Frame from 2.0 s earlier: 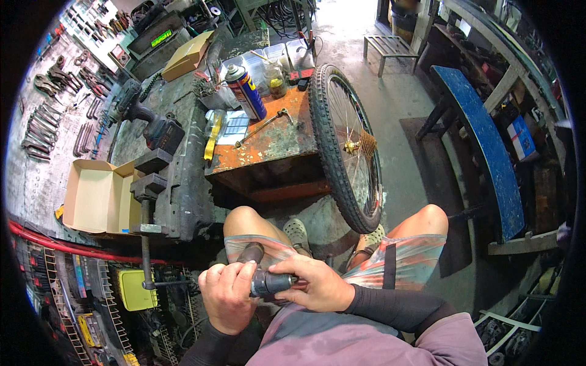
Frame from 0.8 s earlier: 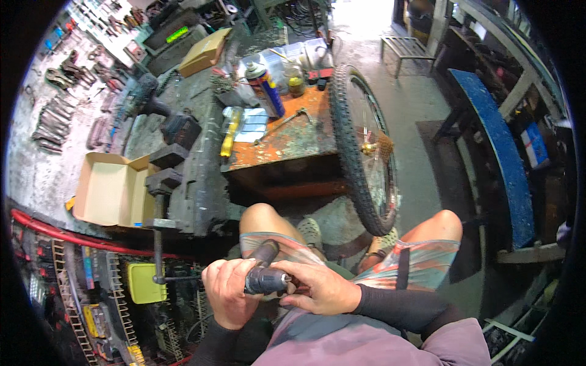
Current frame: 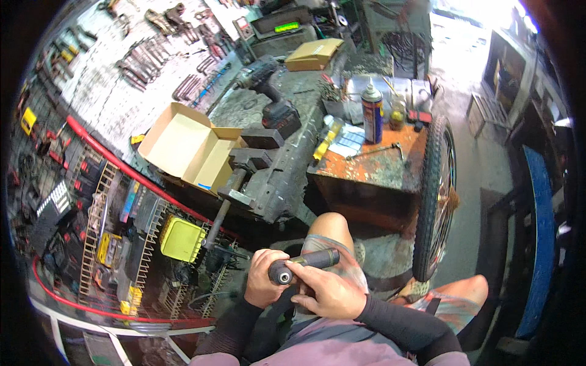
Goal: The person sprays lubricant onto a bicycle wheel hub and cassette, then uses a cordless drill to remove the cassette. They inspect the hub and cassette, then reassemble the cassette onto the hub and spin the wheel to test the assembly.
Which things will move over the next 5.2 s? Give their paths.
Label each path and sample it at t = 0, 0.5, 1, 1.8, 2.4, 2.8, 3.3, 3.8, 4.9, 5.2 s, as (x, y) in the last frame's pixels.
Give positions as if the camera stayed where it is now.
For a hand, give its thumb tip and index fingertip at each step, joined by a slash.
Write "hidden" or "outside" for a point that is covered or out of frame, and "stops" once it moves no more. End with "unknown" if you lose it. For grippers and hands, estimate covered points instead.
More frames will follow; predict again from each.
green and black cordless drill: (299, 266) (296, 283) (301, 295) (303, 292) (304, 287) (311, 286) (314, 286) (312, 284) (335, 265) (345, 244)
left hand: (295, 277)/(286, 257) (299, 293)/(291, 273) (309, 300)/(300, 283) (305, 298)/(301, 280) (308, 294)/(306, 275) (314, 291)/(313, 272) (318, 292)/(315, 271) (318, 292)/(314, 270) (316, 277)/(323, 251) (341, 263)/(332, 233)
right hand: (296, 301)/(287, 261) (301, 318)/(289, 277) (311, 324)/(296, 286) (315, 322)/(302, 285) (318, 314)/(305, 275) (327, 313)/(313, 274) (329, 313)/(316, 273) (327, 312)/(313, 272) (362, 269)/(351, 254) (343, 282)/(347, 258)

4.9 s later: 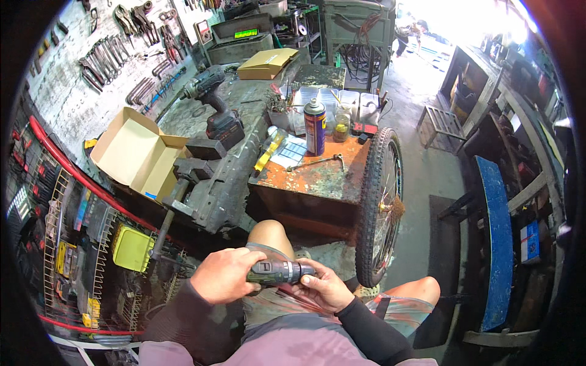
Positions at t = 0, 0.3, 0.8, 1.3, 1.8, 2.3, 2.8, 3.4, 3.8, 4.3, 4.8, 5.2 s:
green and black cordless drill: (277, 274) (285, 253) (285, 246) (220, 210) (184, 183) (188, 201) (201, 205) (189, 203) (202, 223) (216, 222) (239, 214) (260, 215)
left hand: (258, 285)/(263, 260) (281, 272)/(271, 243) (271, 264)/(254, 226) (208, 237)/(190, 221) (200, 234)/(197, 222) (195, 237)/(197, 227) (195, 238)/(197, 229) (197, 236)/(196, 225) (209, 245)/(198, 229) (216, 251)/(202, 227) (218, 241)/(207, 219) (239, 235)/(232, 219)
right hand: (303, 277)/(293, 263) (287, 290)/(290, 266) (299, 290)/(293, 271) (220, 241)/(220, 219) (196, 208)/(202, 196) (203, 220)/(203, 202) (200, 229)/(199, 205) (205, 230)/(202, 202) (207, 252)/(206, 225) (221, 253)/(215, 226) (248, 242)/(250, 230) (287, 229)/(271, 228)

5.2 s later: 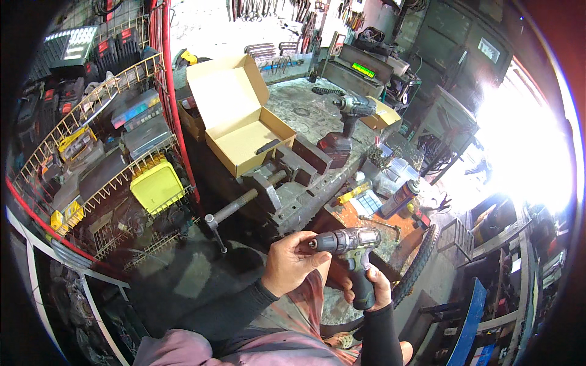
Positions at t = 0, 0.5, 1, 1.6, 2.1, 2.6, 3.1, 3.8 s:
green and black cordless drill: (353, 249) (351, 252) (354, 253) (312, 252) (298, 238) (299, 234) (280, 229) (283, 204)
left hand: (327, 256)/(319, 238) (322, 259)/(318, 235) (322, 263)/(318, 236) (267, 239)/(280, 237) (253, 224)/(269, 232) (253, 232)/(264, 221) (236, 225)/(260, 224) (235, 224)/(252, 228)
right hand: (373, 271)/(348, 263) (369, 275)/(347, 265) (367, 280)/(348, 266) (320, 291)/(325, 270) (307, 276)/(311, 240) (303, 271)/(307, 237) (294, 265)/(289, 233) (288, 233)/(294, 207)

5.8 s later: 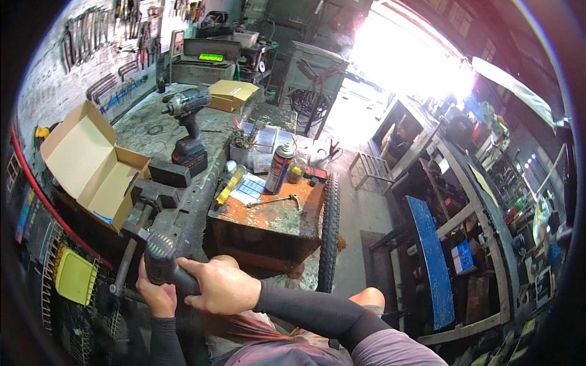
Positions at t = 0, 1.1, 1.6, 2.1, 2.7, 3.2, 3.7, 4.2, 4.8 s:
green and black cordless drill: (165, 264) (191, 274) (206, 275) (210, 280) (208, 299) (204, 295) (227, 307) (193, 280) (125, 199)
left hand: (168, 269)/(149, 250) (190, 297)/(180, 278) (199, 297)/(188, 280) (203, 298)/(189, 281) (211, 313)/(200, 293) (201, 305)/(185, 281) (232, 321)/(221, 300) (196, 297)/(190, 283) (127, 209)/(130, 214)
right hand: (194, 296)/(185, 261) (217, 308)/(204, 278) (222, 312)/(217, 287) (225, 316)/(222, 296) (235, 327)/(221, 294) (239, 328)/(224, 298) (272, 334)/(247, 306) (287, 307)/(270, 288) (296, 323)/(285, 313)

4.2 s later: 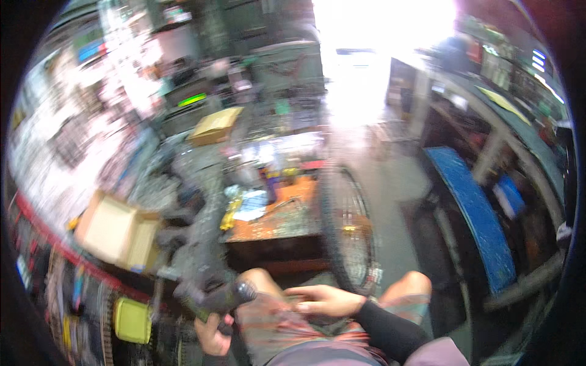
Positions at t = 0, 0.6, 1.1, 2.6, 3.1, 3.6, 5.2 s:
green and black cordless drill: (212, 298) (146, 249) (157, 235) (110, 275) (153, 349) (232, 358) hidden
left hand: (215, 312)/(212, 301) (148, 255)/(153, 258) (158, 233)/(164, 237) (126, 295)/(123, 286) (165, 359)/(158, 358) (237, 362)/(230, 362) (229, 352)/(230, 353)
right hand: (296, 310)/(285, 293) (327, 321)/(319, 313) (330, 323)/(322, 317) (336, 322)/(333, 316) (337, 323)/(334, 314) (335, 323)/(337, 313) (318, 334)/(319, 321)

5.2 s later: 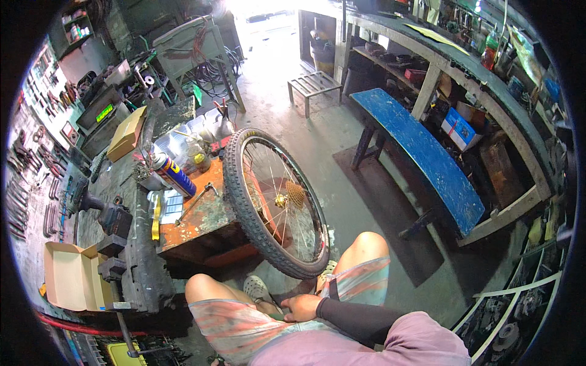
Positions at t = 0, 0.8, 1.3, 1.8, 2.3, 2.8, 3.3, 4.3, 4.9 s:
bicycle wheel with gold cassette: (279, 201) (279, 201) (279, 201) (279, 201) (279, 201) (279, 201) (279, 201) (284, 202) (317, 209)
left hand: (218, 359)/(219, 360) outside outside outside (210, 346)/(191, 337) (205, 338)/(189, 327) (193, 275)/(174, 253) (238, 201)/(207, 183) (284, 246)/(256, 207)
right hand: (285, 319)/(281, 304) (301, 307)/(303, 292) (304, 304)/(306, 288) (296, 310)/(297, 294) (287, 311)/(284, 294) (318, 306)/(315, 286) (328, 298)/(326, 277) (334, 299)/(333, 280) (334, 286)/(335, 272)

